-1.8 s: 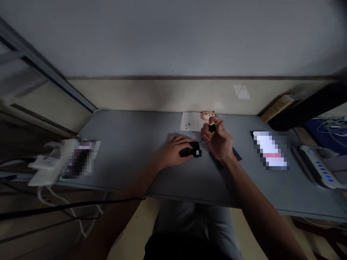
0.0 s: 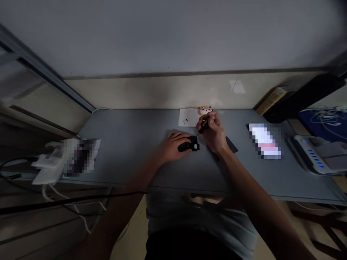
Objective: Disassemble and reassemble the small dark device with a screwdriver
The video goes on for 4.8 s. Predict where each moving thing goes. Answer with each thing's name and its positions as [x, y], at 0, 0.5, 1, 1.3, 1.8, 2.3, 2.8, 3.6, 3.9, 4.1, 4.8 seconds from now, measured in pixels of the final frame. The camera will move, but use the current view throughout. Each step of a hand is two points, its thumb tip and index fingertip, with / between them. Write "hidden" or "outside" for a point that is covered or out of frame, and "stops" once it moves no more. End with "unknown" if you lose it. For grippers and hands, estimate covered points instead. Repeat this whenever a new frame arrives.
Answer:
black and yellow screwdriver: [203, 127] [205, 127] [204, 125] [204, 126] [207, 125] [222, 119] [220, 121] [186, 120] stops
left hand: [190, 149]/[191, 145] [190, 149]/[191, 145] [189, 149]/[189, 144] [189, 149]/[189, 143] [188, 146]/[190, 143] [190, 127]/[191, 128] [190, 119]/[191, 122] [179, 133]/[178, 138] stops
right hand: [210, 115]/[207, 120] [215, 112]/[205, 123] [215, 111]/[205, 124] [215, 112]/[204, 123] [218, 110]/[207, 122] [237, 106]/[229, 113] [239, 105]/[228, 115] [192, 98]/[186, 116] [194, 99]/[187, 116] [194, 102]/[188, 117] [195, 104]/[188, 118]

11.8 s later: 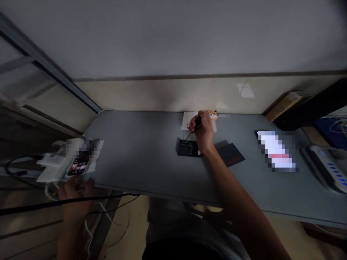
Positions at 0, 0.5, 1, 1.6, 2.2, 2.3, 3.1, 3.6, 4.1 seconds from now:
left hand: [91, 179]/[80, 172] [87, 159]/[77, 154] [95, 149]/[84, 149] [96, 150]/[87, 149] [175, 137]/[179, 138] [182, 138]/[183, 143] [181, 139]/[183, 143] [86, 158]/[74, 156] [88, 172]/[68, 166]
right hand: [204, 111]/[200, 118] [204, 110]/[199, 118] [204, 110]/[200, 118] [204, 111]/[200, 118] [207, 110]/[195, 119] [200, 113]/[198, 119] [200, 112]/[191, 122] stops

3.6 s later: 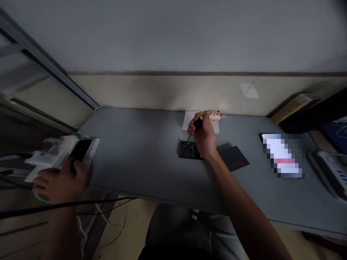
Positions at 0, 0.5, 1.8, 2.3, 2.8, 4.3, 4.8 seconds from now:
left hand: [79, 157]/[67, 155] [82, 172]/[60, 164] unknown

